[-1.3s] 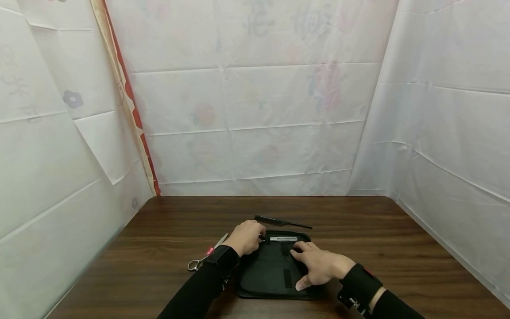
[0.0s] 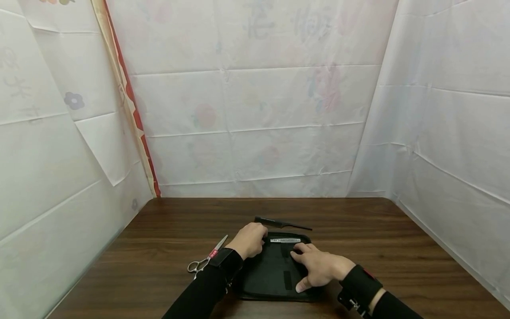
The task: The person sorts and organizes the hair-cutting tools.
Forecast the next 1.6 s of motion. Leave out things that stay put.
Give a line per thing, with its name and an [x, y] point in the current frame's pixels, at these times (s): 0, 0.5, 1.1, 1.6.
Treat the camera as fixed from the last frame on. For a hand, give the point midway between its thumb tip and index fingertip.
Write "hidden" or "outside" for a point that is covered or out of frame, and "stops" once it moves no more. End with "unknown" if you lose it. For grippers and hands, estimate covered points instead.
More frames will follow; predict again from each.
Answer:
left hand: [258, 242] [257, 242] [244, 244] [220, 244]

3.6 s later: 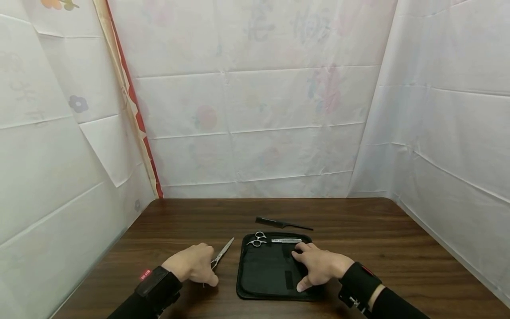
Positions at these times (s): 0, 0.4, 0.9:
silver pointed hair-cutting scissors: [216, 260] [217, 256] [226, 252]

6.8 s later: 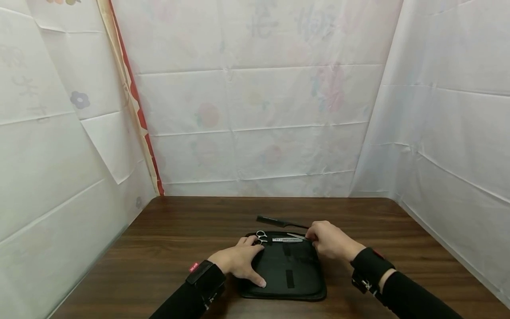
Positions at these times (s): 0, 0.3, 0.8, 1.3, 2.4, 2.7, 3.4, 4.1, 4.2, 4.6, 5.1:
silver pointed hair-cutting scissors: [310, 240] [311, 244] [313, 246] [311, 248] [303, 248] [301, 248] [295, 249] stops
right hand: [304, 242] [306, 246] [309, 249] [308, 251] [300, 250] [298, 249] [291, 252] [293, 251] [296, 251] [300, 253] [295, 251]

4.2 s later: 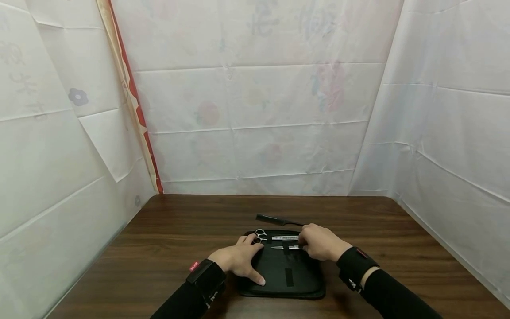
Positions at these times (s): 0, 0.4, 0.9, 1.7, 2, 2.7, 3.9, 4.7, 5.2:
silver pointed hair-cutting scissors: [296, 247] [298, 247] [295, 247] [291, 248] [291, 248] [291, 247] [290, 247] stops

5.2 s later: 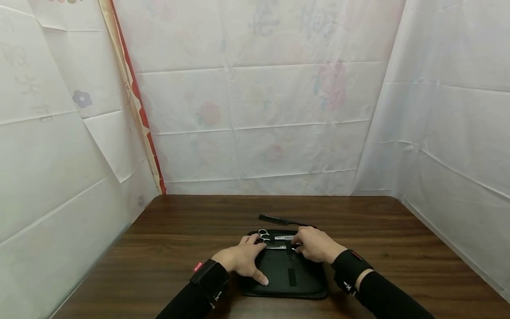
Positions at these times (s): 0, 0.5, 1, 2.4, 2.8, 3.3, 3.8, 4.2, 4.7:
black tail comb: [286, 222] [286, 222] [286, 222] [286, 222] [286, 222] [286, 222] [287, 222] [292, 223] [297, 226]
right hand: [288, 249] [289, 249] [287, 250] [284, 247] [288, 232] [289, 222] [299, 231] [305, 232] [311, 233]

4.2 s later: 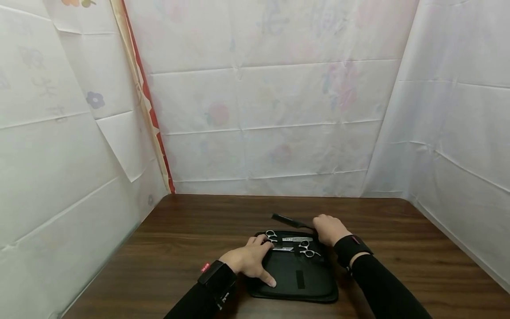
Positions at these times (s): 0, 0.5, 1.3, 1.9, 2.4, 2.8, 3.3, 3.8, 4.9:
black tail comb: [300, 224] [305, 228] [299, 226] [295, 235] [292, 246] [290, 247] [289, 249] [286, 254] [285, 258]
right hand: [313, 233] [319, 234] [315, 236] [311, 244] [306, 251] [307, 253] [304, 255] [300, 256] [298, 271]

